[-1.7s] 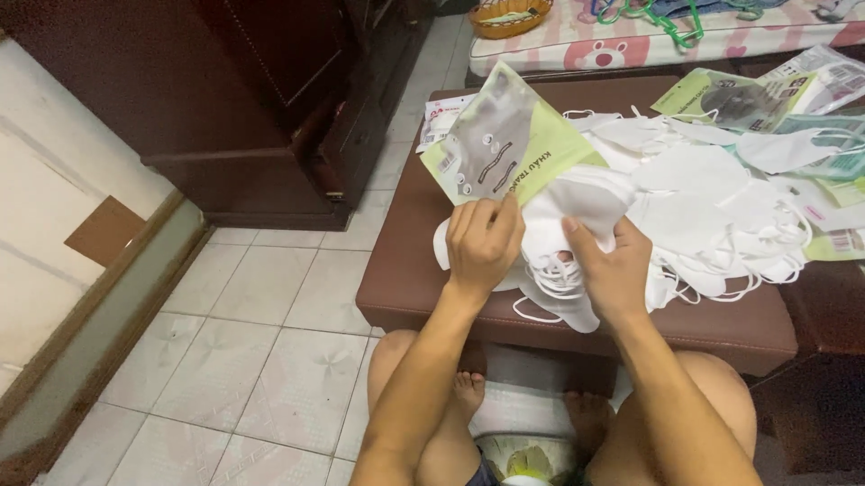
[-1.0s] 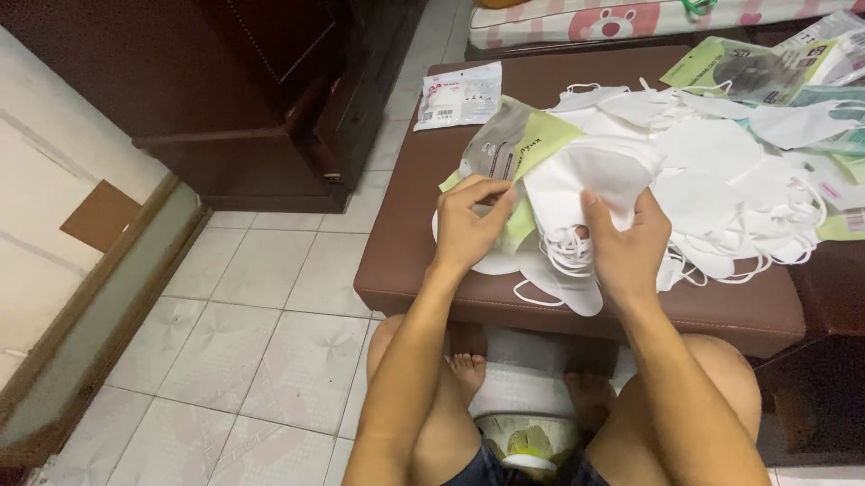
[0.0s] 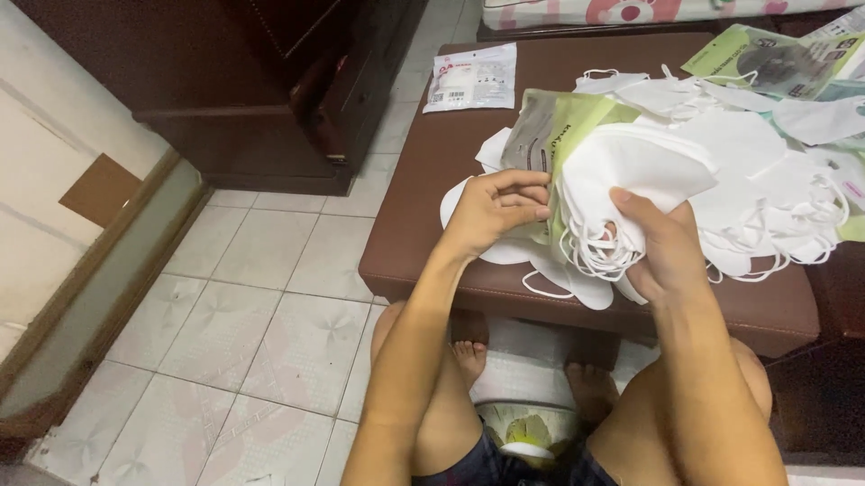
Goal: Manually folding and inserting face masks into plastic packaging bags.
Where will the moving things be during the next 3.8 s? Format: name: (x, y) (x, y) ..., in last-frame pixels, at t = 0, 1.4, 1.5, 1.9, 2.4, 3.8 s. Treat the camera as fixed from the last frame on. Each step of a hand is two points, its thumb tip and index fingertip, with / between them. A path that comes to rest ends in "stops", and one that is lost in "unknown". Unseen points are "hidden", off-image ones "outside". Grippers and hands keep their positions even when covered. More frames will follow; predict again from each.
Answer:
green and clear plastic mask bag: (557, 146) (478, 88) (469, 97) (472, 103) (340, 95) (556, 127)
stack of folded white masks: (629, 189) (633, 219) (631, 217) (621, 214) (454, 271) (443, 254)
left hand: (545, 214)/(546, 177) (449, 159)/(447, 138) (450, 162)/(447, 139) (459, 162)/(454, 141) (367, 161)/(349, 144) (533, 191)/(533, 160)
right hand: (615, 196)/(629, 172) (650, 220)/(662, 206) (642, 227)/(669, 209) (624, 227)/(645, 198) (457, 275)/(459, 244) (553, 183)/(556, 184)

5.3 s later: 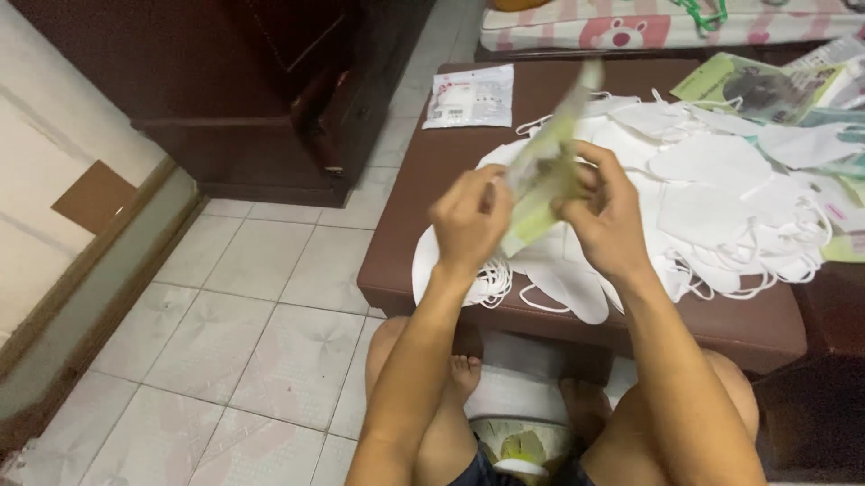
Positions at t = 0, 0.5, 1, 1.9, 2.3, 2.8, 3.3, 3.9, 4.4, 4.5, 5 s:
green and clear plastic mask bag: (547, 165) (358, 151) (389, 143) (480, 135) (494, 133) (532, 130) (477, 133) (514, 141) (516, 138) (512, 142) (528, 149)
stack of folded white masks: (446, 267) (448, 280) (474, 286) (555, 215) (552, 208) (542, 183) (491, 181) (502, 154) (501, 145) (496, 145) (521, 154)
left hand: (487, 176)/(492, 162) (350, 178)/(346, 162) (390, 176)/(390, 167) (491, 189)/(496, 174) (528, 204)/(538, 191) (537, 214)/(508, 178) (477, 179)/(458, 167) (520, 206)/(499, 182) (533, 212)/(512, 181) (527, 207)/(507, 179) (540, 226)/(521, 195)
right hand: (561, 202)/(564, 148) (445, 288)/(457, 234) (493, 304)/(485, 266) (538, 220)/(557, 195) (535, 212)/(550, 192) (550, 194)/(554, 182) (535, 209)/(541, 185) (536, 206)/(546, 185) (535, 205)/(539, 197) (534, 209)/(534, 200) (555, 199)/(557, 188)

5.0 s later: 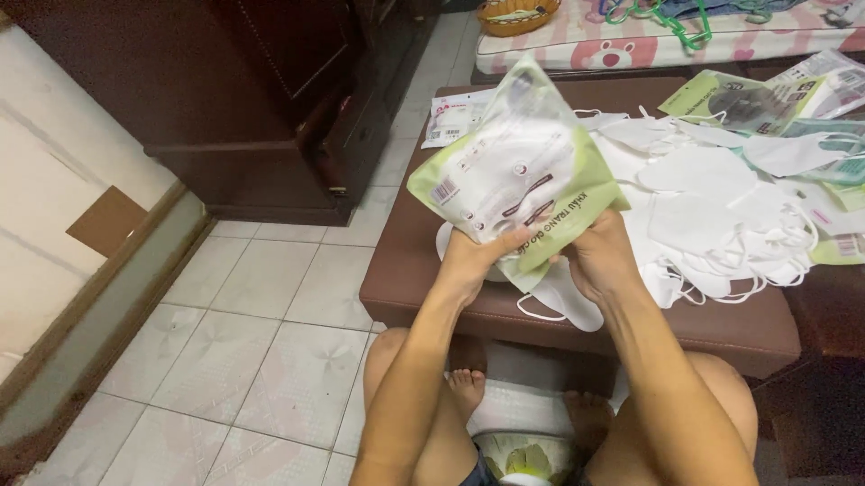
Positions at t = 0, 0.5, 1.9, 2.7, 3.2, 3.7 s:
green and clear plastic mask bag: (520, 169) (532, 161) (580, 211) (560, 249) (568, 252) (597, 278)
stack of folded white masks: (514, 173) (527, 167) (575, 234) hidden hidden hidden
left hand: (533, 240)/(515, 211) (537, 230)/(523, 219) (492, 204)/(460, 165) (559, 249)/(557, 195) (567, 255)/(578, 224) (564, 259)/(568, 241)
right hand: (547, 215)/(549, 205) (543, 219)/(550, 205) (609, 210)/(611, 207) (584, 245)/(588, 249) (596, 261)/(596, 256) (631, 267)/(628, 271)

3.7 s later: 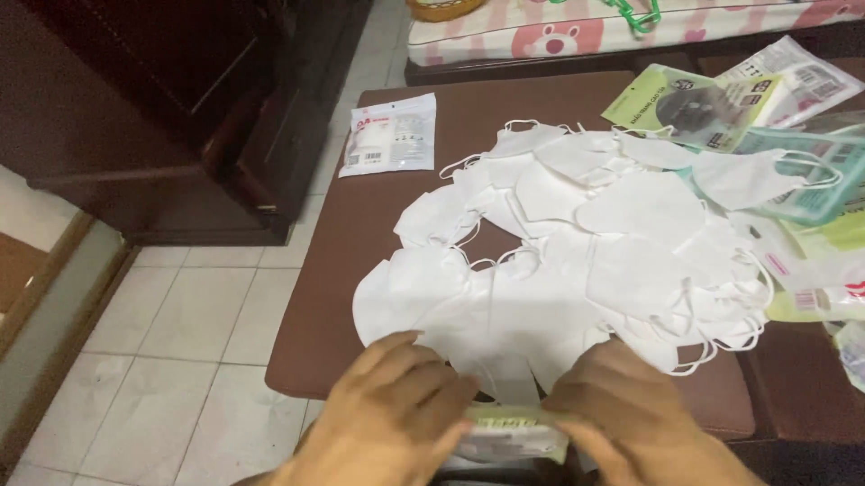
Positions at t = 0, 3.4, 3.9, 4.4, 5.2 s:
green and clear plastic mask bag: (511, 435) (368, 153) stops
green and clear plastic mask bag: (689, 108) (821, 55) (803, 151) (706, 161) (683, 163)
right hand: (549, 426)/(548, 423) outside outside (694, 190)/(702, 157) (456, 258)/(457, 235)

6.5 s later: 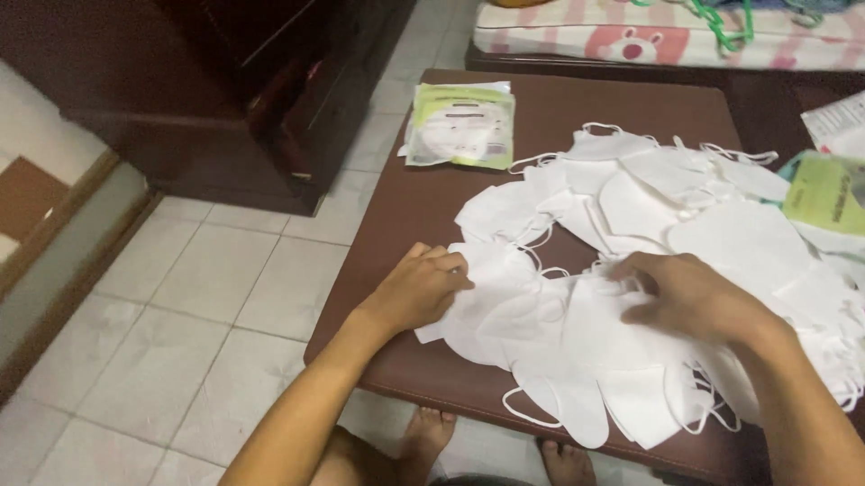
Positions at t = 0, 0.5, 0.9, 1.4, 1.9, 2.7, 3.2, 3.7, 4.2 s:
white face mask: (489, 274) (489, 274) (489, 274) (483, 243) (507, 274) (513, 288) (511, 286) (508, 288) (478, 257)
white face mask: (622, 317) (666, 273) (724, 185) (623, 302) (529, 274) (532, 292) (529, 287) (522, 286) (489, 258)
left hand: (446, 290)/(467, 288) (455, 277)/(454, 281) (443, 294)/(467, 283) (443, 256)/(452, 251) (500, 276)/(498, 258) (499, 271)/(509, 279) (497, 269)/(505, 271) (502, 268)/(500, 274) (467, 244)/(466, 246)
right hand: (633, 319)/(618, 274) (699, 254)/(702, 230) (758, 236)/(761, 192) (653, 276)/(636, 257) (540, 282)/(552, 246) (559, 280)/(552, 263) (565, 277)/(557, 252) (565, 282)/(559, 254) (671, 216)/(680, 188)

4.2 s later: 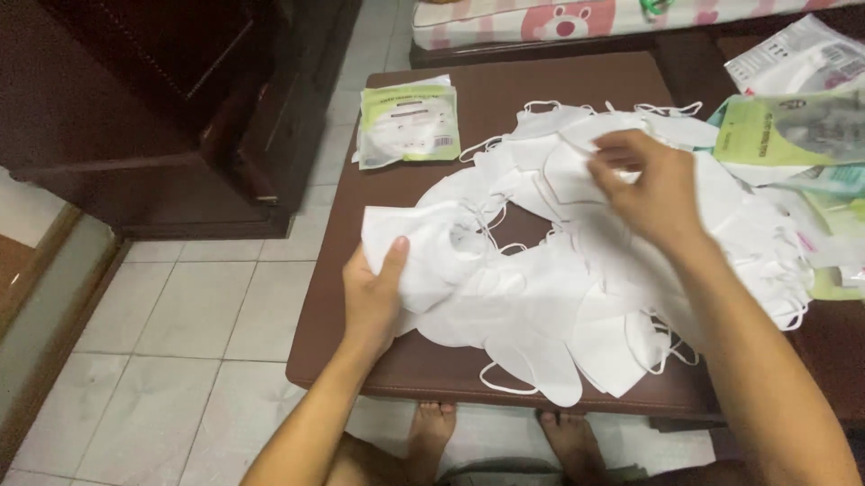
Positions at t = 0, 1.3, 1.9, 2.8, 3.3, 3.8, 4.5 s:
white face mask: (422, 254) (427, 268) (420, 263) (434, 273) (436, 263) (439, 281) (428, 257)
white face mask: (427, 252) (431, 268) (425, 262) (436, 270) (441, 263) hidden hidden
white face mask: (696, 189) (634, 125) (577, 111) hidden hidden hidden hidden
white face mask: hidden hidden (509, 212) (509, 212) (550, 177) (435, 276) (419, 252)
left hand: (404, 244)/(407, 246) (408, 257)/(415, 247) (408, 251)/(409, 242) (443, 275)/(441, 251) (413, 253)/(426, 246) (425, 245)/(434, 257) (406, 254)/(413, 234)
right hand: (589, 181)/(592, 154) (690, 137)/(703, 100) (616, 118)/(625, 120) (544, 239)/(563, 171) (601, 169)/(605, 146) (501, 258)/(492, 236) (553, 220)/(575, 181)

